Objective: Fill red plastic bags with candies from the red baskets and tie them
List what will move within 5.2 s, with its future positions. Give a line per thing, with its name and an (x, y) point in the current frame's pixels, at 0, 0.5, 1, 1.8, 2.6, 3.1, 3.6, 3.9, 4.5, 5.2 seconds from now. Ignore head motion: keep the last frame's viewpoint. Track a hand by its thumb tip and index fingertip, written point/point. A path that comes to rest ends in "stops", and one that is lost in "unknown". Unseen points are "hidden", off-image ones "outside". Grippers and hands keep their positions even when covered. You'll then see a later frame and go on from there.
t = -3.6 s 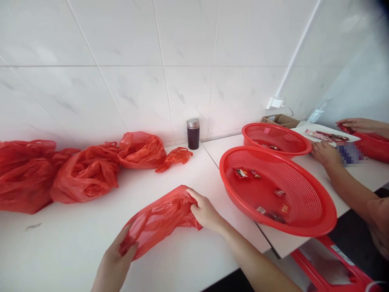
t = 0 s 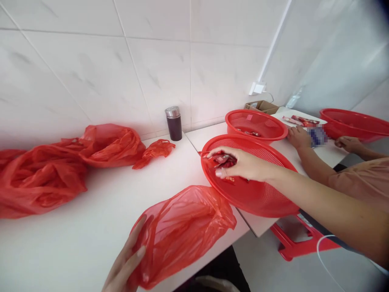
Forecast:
small red plastic bag: (182, 233) (167, 234) (168, 229) (169, 229) (97, 265) (80, 237) (102, 264) (98, 262) (127, 234) (136, 217)
handful of wrapped candies: (223, 161) (177, 215) (180, 218) (180, 218) hidden hidden hidden hidden hidden hidden
few wrapped candies: (231, 178) (231, 178) (231, 178) (218, 177) hidden hidden hidden hidden hidden hidden
left hand: (144, 241)/(146, 219) (144, 243)/(140, 217) (144, 244)/(130, 220) (125, 261)/(120, 241) unknown
right hand: (215, 173)/(206, 158) (193, 209)/(174, 206) (230, 188)/(230, 171) (221, 177)/(217, 178) (171, 211)/(179, 198) (150, 131)/(129, 143) (76, 163)/(13, 159) (114, 200)/(114, 203) (115, 189)/(108, 188) (142, 192)/(146, 187)

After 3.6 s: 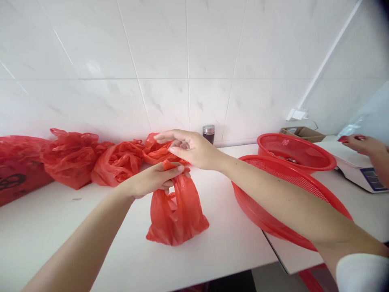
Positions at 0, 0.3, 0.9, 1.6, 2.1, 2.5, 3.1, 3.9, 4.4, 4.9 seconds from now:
small red plastic bag: (176, 211) (169, 211) (178, 207) (174, 203) (178, 195) (179, 192) (182, 195) (45, 258) hidden hidden
left hand: (184, 167)/(184, 179) (170, 165)/(173, 179) (167, 175)/(178, 168) (159, 191)/(162, 192) (165, 185)/(166, 190) (161, 185)/(162, 190) (156, 194)/(155, 195) (30, 229)/(25, 235) unknown
right hand: (173, 152)/(156, 144) (182, 179)/(182, 180) (176, 175)/(170, 173) (181, 186)/(183, 184) (191, 179)/(191, 180) (197, 173)/(196, 176) (199, 171)/(197, 175) (195, 174)/(197, 175) (153, 176)/(153, 177) (82, 180)/(75, 176)

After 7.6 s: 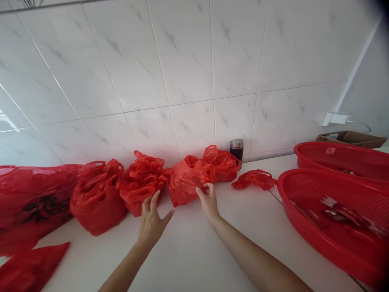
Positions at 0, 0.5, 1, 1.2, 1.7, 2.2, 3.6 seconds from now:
small red plastic bag: (254, 180) (254, 180) (254, 180) (254, 180) (256, 174) (233, 204) (258, 260)
red bag stuffed with bags: (188, 181) (179, 165) (185, 168) stops
left hand: (172, 210)/(159, 191) (183, 183)/(177, 180) (240, 200)/(240, 193) (261, 193)/(264, 187) (258, 190)/(263, 187) (237, 216)/(233, 215) (219, 250)/(222, 255)
right hand: (200, 190)/(199, 186) (205, 213)/(200, 212) outside outside outside (305, 250)/(295, 230) outside/(303, 260)

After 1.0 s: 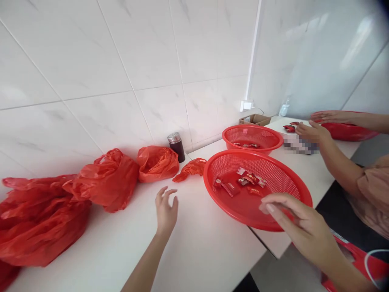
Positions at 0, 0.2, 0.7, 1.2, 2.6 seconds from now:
small red plastic bag: (191, 169) (191, 169) (193, 165) (167, 204) (178, 255)
left hand: (173, 197)/(175, 189) (194, 183)/(196, 176) (191, 181)/(194, 176) (157, 222)/(158, 219) (113, 284)/(123, 283)
right hand: (268, 207)/(262, 203) (258, 238)/(253, 238) (202, 288)/outside (207, 230)/(204, 214) (197, 282)/(175, 262)

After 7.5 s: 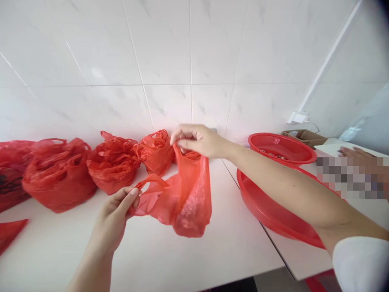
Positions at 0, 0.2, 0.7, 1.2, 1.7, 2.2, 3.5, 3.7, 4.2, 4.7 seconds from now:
small red plastic bag: (182, 199) (179, 203) (170, 196) (163, 205) (174, 205) (170, 208) (179, 217) (181, 214) (190, 207) (189, 207)
left hand: (137, 190)/(136, 203) (126, 183)/(131, 185) (177, 164)/(169, 174) (145, 169)/(152, 171) (169, 171)/(175, 181) (168, 170)/(175, 179) (162, 194)/(164, 197) (168, 195)/(170, 196) (162, 214)/(166, 221) (163, 203)/(169, 210)
right hand: (180, 146)/(173, 148) (193, 151)/(189, 153) (167, 154)/(155, 143) (180, 208)/(179, 197) (192, 183)/(190, 170) (179, 192)/(179, 191) (184, 187)/(186, 188) (189, 188)/(191, 187) (205, 175)/(207, 182) (205, 173)/(206, 178)

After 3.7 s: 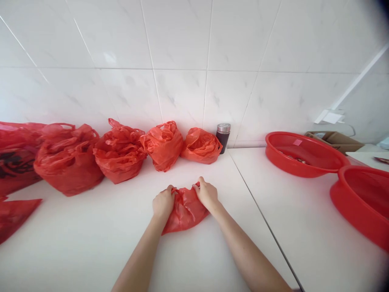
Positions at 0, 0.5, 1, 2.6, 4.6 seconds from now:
small red plastic bag: (185, 210) (195, 205) (194, 207) outside hidden
left hand: (173, 190)/(174, 191) (165, 210)/(169, 217) (167, 202)/(173, 209) outside (164, 188)/(170, 175)
right hand: (195, 185)/(198, 184) (214, 174)/(215, 181) (215, 172)/(215, 178) (201, 182)/(202, 182) (204, 133)/(201, 136)

